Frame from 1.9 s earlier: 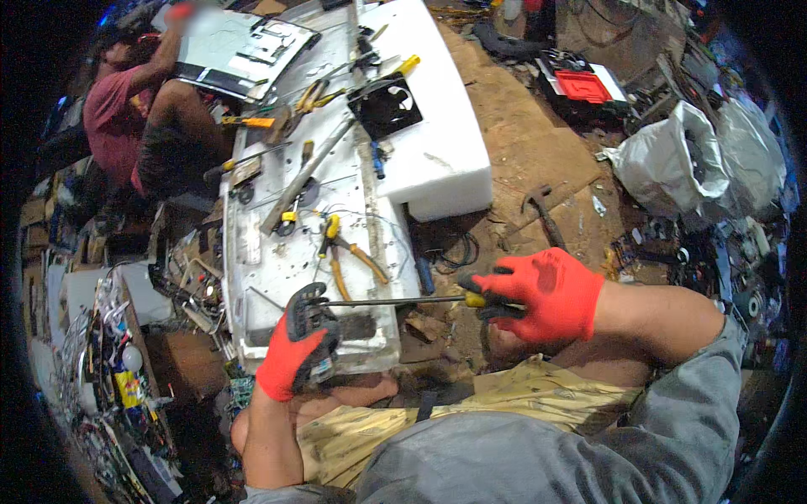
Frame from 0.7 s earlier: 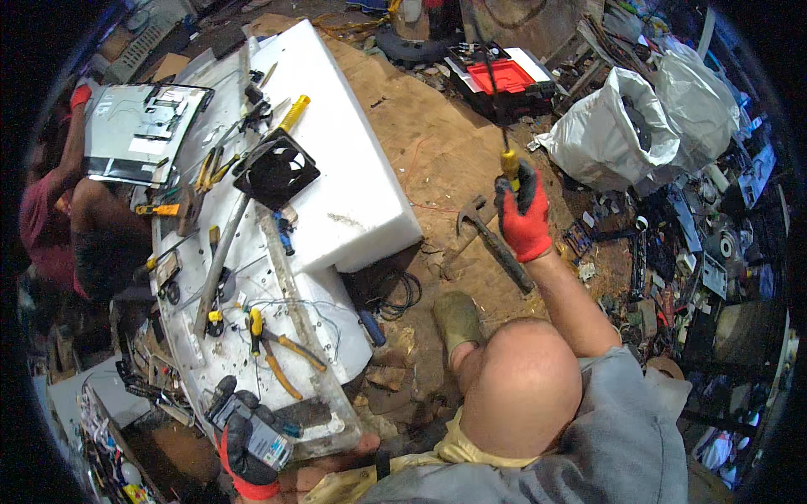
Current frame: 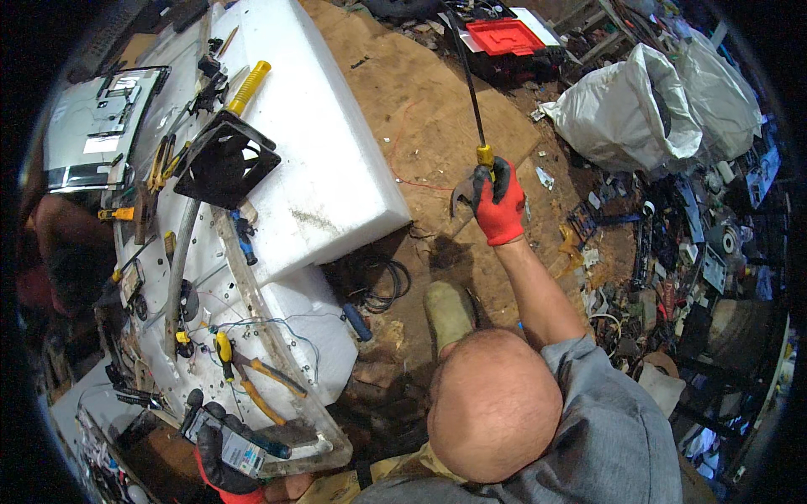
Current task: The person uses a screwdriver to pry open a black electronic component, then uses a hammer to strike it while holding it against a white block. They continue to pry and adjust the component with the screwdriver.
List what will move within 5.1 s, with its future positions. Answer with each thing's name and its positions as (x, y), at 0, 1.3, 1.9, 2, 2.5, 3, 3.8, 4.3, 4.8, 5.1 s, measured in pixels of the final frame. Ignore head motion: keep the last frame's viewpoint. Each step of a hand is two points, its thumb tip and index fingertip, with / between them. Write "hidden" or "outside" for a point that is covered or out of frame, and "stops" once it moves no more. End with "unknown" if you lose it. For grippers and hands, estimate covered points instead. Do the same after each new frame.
long screwdriver with yellow handle: (480, 130) (487, 234) (466, 221) (467, 212) (451, 208) (490, 223) (518, 193) (525, 182) (530, 198) (527, 215)
black handheld electronic device with white label: (227, 444) (241, 440) (238, 434) (237, 441) (237, 431) (241, 427) (234, 419) (233, 418) (242, 418) (242, 422)
left hand: (203, 426)/(194, 391) (215, 425)/(207, 391) (215, 418)/(207, 387) (212, 420)/(205, 389) (212, 406)/(209, 375) (219, 406)/(212, 375) (200, 405)/(210, 381) (201, 397)/(213, 377) (214, 404)/(223, 375) (214, 407)/(218, 376)
right hand: (482, 177)/(493, 161) (504, 253)/(479, 258) (470, 262)/(473, 249) (470, 255)/(474, 244) (448, 241)/(452, 240) (487, 248)/(494, 242) (521, 226)/(532, 219) (520, 219)/(532, 214) (534, 223)/(523, 225) (538, 237)/(520, 237)

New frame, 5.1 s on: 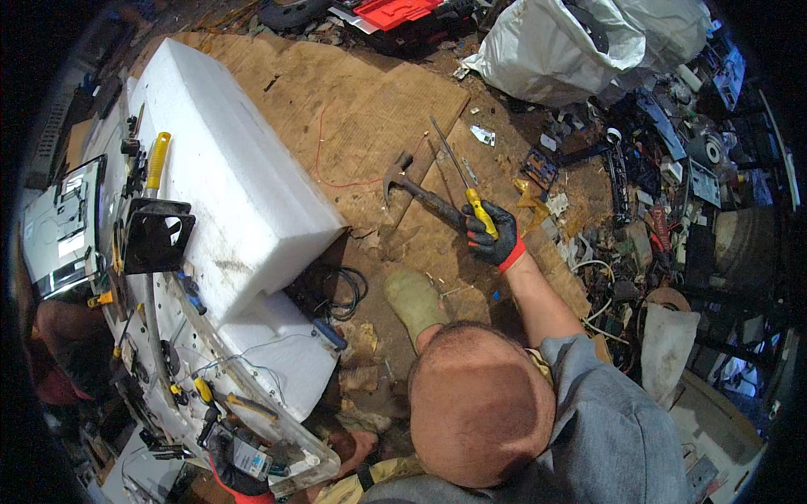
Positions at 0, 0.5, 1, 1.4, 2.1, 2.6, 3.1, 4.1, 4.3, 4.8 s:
long screwdriver with yellow handle: (465, 181) (459, 189) (427, 199) (410, 230) (410, 254) (412, 248) (418, 200) (411, 106) (420, 88) (423, 248)
black handheld electronic device with white label: (240, 452) (242, 455) (237, 450) (238, 449) (243, 447) (241, 446) (237, 444) (229, 433) (235, 439) (242, 446)
left hand: (211, 444)/(211, 417) (215, 444)/(212, 419) (200, 442)/(210, 417) (199, 442)/(209, 411) (209, 445)/(210, 413) (208, 443)/(207, 414) (202, 443)/(207, 413) (194, 436)/(203, 409) (199, 442)/(205, 414) (209, 450)/(204, 418)
right hand: (485, 201)/(464, 207) (482, 212)/(462, 221) (446, 241)/(450, 223) (435, 271)/(443, 245) (433, 288)/(445, 265) (432, 283)/(441, 259) (439, 241)/(451, 220) (415, 132)/(431, 129) (431, 123)/(441, 121) (440, 275)/(449, 257)

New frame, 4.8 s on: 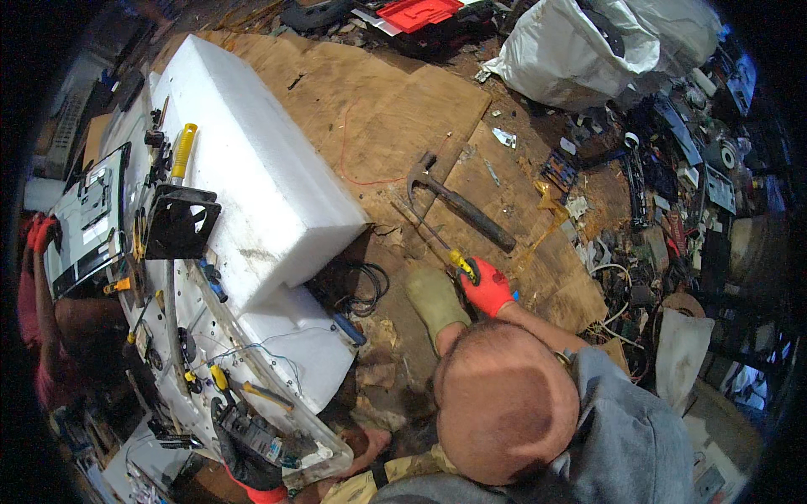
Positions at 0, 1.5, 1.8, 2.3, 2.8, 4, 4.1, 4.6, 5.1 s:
long screwdriver with yellow handle: (446, 247) (406, 308) (406, 308) (406, 308) (406, 308) (438, 194) (442, 182) (248, 476) (269, 481)
black handheld electronic device with white label: (255, 435) (268, 476) (281, 467) (273, 466) (206, 492) (223, 468) (219, 464) (222, 485) (217, 494)
left hand: (220, 436)/(218, 405) (273, 496)/(223, 456) (308, 481)/(268, 445) (308, 483)/(249, 453) (218, 491)/(192, 475) (244, 481)/(213, 453) (248, 479)/(210, 450) (202, 493)/(205, 464) (198, 502)/(194, 473)
right hand: (461, 274)/(471, 257) (323, 483)/(279, 456) (341, 491)/(283, 452) (346, 483)/(286, 453) (216, 367)/(231, 342) (461, 212)/(469, 193) (466, 173)/(467, 154) (370, 487)/(312, 433) (379, 492)/(315, 475)

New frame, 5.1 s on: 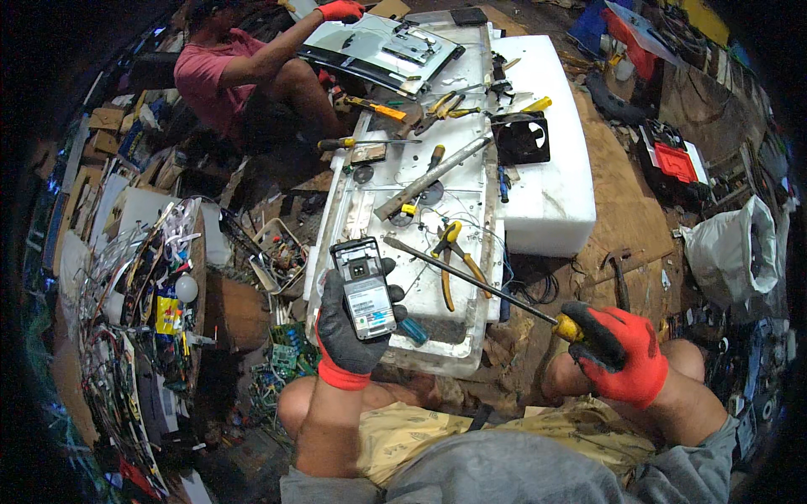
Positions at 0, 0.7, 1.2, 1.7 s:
black handheld electronic device with white label: (363, 289) (385, 296) (382, 298) (378, 300)
left hand: (327, 275)/(368, 254) (347, 275)/(391, 264) stops
right hand: (586, 361)/(577, 315) (595, 361)/(590, 328) (604, 356)/(601, 335) (591, 346)/(578, 319)

